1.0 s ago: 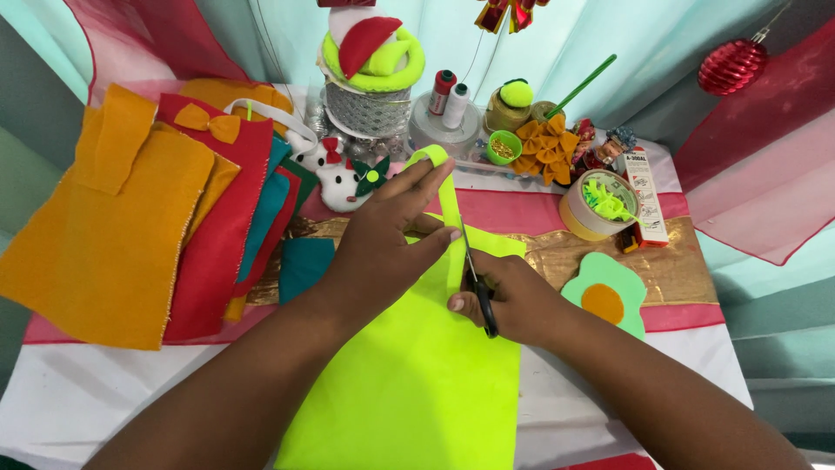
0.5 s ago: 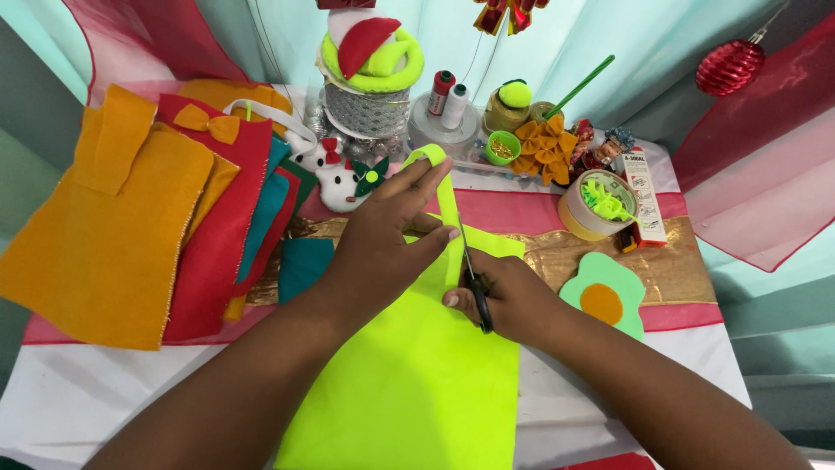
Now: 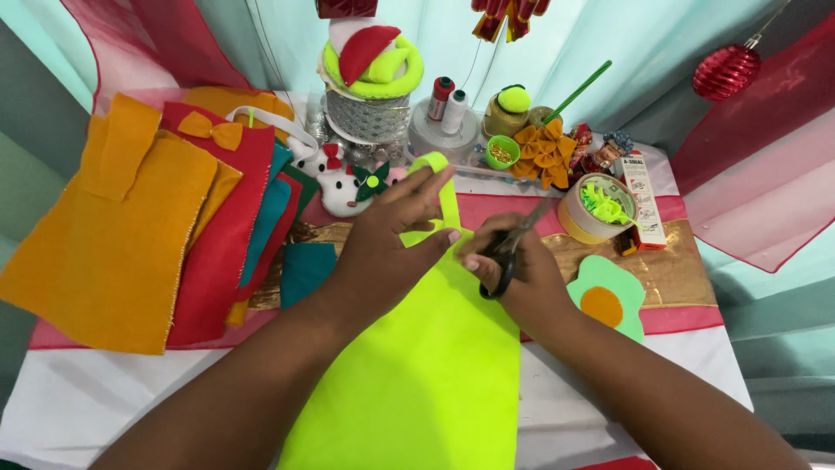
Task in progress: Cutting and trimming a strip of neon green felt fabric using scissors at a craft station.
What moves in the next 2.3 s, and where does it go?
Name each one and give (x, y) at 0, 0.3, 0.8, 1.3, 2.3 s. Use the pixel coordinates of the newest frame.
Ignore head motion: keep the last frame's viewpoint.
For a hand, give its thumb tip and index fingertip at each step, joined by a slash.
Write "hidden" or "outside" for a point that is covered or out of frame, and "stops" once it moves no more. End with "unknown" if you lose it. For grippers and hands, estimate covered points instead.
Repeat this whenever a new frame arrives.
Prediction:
black-handled scissors: (510, 245) (517, 251) (484, 285) (479, 283) (514, 232)
narrow neon green felt strip: (447, 196) (458, 209) (449, 214) (420, 222) (364, 193)
left hand: (453, 236)/(452, 167) (459, 239)/(460, 178) (446, 222)/(444, 178) (411, 189)/(393, 127) (367, 169)/(379, 132)
right hand: (462, 257)/(475, 234) (467, 259)/(491, 233) (450, 293)/(456, 271) (455, 308)/(451, 280) (519, 233)/(514, 194)

